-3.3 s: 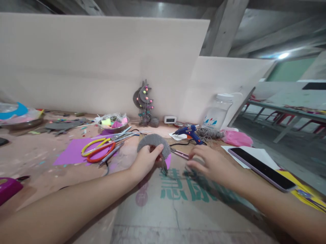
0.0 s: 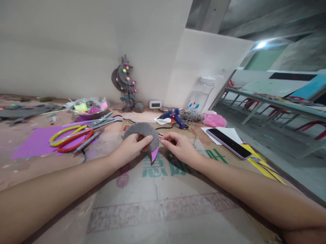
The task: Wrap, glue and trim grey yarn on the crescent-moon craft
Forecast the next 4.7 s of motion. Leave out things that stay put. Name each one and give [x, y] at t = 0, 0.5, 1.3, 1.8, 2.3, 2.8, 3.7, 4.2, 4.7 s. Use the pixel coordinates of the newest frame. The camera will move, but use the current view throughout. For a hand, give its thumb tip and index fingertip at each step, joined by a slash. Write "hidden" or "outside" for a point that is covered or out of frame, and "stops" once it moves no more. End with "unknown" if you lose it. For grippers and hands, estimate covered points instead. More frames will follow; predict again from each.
grey yarn-wrapped crescent moon: [146, 129] [148, 129] [147, 127] [147, 127] [147, 129] [146, 128] [155, 124] stops
left hand: [154, 137]/[148, 147] [155, 137]/[149, 147] [154, 135]/[148, 145] [152, 135]/[148, 145] [153, 137]/[148, 147] [153, 136]/[149, 147] [156, 148]/[156, 137] [154, 149]/[159, 138] [152, 152]/[159, 136]
right hand: [162, 141]/[162, 144] [165, 135]/[162, 140] [161, 142]/[160, 133] [161, 144]/[168, 140] [159, 145]/[162, 147] [160, 142]/[162, 145] [163, 137]/[165, 142] stops

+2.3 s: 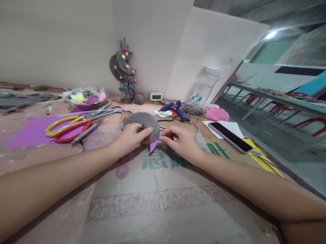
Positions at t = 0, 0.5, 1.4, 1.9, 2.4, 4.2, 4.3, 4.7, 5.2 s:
grey yarn-wrapped crescent moon: [148, 120] [147, 119] [157, 115] [155, 116] [156, 115] [156, 116] [156, 117] [155, 117] [150, 116]
left hand: [154, 129]/[148, 139] [154, 128]/[150, 139] [157, 140]/[157, 128] [155, 141]/[160, 130] [153, 144]/[160, 128] [151, 123]/[153, 130] unknown
right hand: [160, 137]/[163, 139] [161, 134]/[162, 137] [165, 129]/[166, 134] [164, 130]/[164, 135] [165, 129]/[165, 135] [164, 130]/[164, 136] [164, 130]/[164, 136] [163, 131]/[165, 136] [159, 138]/[157, 138]

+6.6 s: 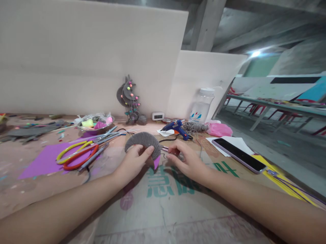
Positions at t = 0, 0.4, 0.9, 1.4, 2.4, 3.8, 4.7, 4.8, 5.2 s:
blue hot glue gun: [175, 126] [175, 126] [175, 126] [175, 126] [175, 126] [180, 123] [189, 154] [188, 157] [186, 161]
left hand: [154, 146]/[150, 158] [153, 146]/[150, 158] [154, 148]/[152, 158] [156, 150]/[158, 150] [154, 147]/[153, 156] [155, 149]/[153, 151] [150, 145]/[149, 151] stops
right hand: [168, 155]/[169, 154] [165, 159]/[162, 151] [162, 162]/[161, 156] [163, 159]/[164, 159] [166, 163]/[165, 162] [176, 131]/[178, 133] [181, 162]/[183, 160] [180, 165]/[182, 163] [177, 170]/[182, 166]

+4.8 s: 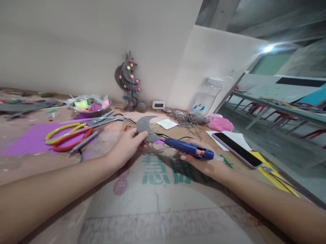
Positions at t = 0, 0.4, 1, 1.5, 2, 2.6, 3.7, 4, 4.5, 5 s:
blue hot glue gun: [189, 148] [185, 151] [184, 152] [184, 152] [186, 150] [186, 148] [190, 145] [188, 144] [197, 117] [182, 118]
right hand: [180, 155]/[182, 153] [176, 159]/[181, 156] [175, 160]/[180, 156] [175, 160]/[180, 157] [177, 158]/[183, 157] [178, 156]/[180, 153] [182, 152]/[187, 153] [181, 150]/[186, 151] [190, 121]/[189, 122] [182, 119]/[186, 117]

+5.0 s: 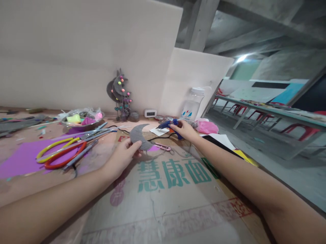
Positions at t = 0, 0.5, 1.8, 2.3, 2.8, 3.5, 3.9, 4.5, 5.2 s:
grey yarn-wrapped crescent moon: [136, 134] [133, 134] [148, 148] [146, 139] [144, 136] [147, 138] [144, 136] stops
left hand: [145, 141]/[143, 145] [141, 139]/[140, 144] [153, 159]/[152, 150] [150, 152]/[146, 146] [149, 153]/[146, 145] [146, 150]/[148, 147] [144, 145]/[144, 145] stops
right hand: [172, 126]/[176, 124] [150, 164]/[153, 158] [159, 145]/[158, 147] [165, 145]/[167, 151] [166, 152]/[168, 157] [161, 149]/[163, 155] [163, 140]/[160, 137] [158, 150]/[154, 148] [155, 152]/[157, 155]

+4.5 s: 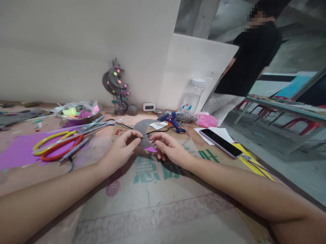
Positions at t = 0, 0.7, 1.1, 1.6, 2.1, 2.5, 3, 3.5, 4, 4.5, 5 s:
grey yarn-wrapped crescent moon: [142, 128] [139, 129] [141, 130] [137, 126] [139, 127] [138, 126] [138, 125] [152, 132] [153, 131] [153, 132] [152, 136]
left hand: [141, 139]/[142, 137] [141, 138]/[140, 137] [142, 139]/[141, 137] [138, 134]/[138, 133] [145, 143]/[141, 134] [144, 141]/[141, 136] [137, 133]/[141, 137] [143, 141]/[147, 137] [148, 146]/[147, 154] [147, 145]/[145, 150] [147, 143]/[147, 149]
right hand: [155, 142]/[151, 140] [151, 144]/[154, 148] [153, 142]/[155, 146] [153, 142]/[155, 149] [154, 144]/[156, 150] [154, 145]/[155, 151] [155, 142]/[156, 148] [153, 143]/[157, 148] [154, 141]/[160, 146] [153, 143]/[157, 148] [153, 143]/[157, 153]

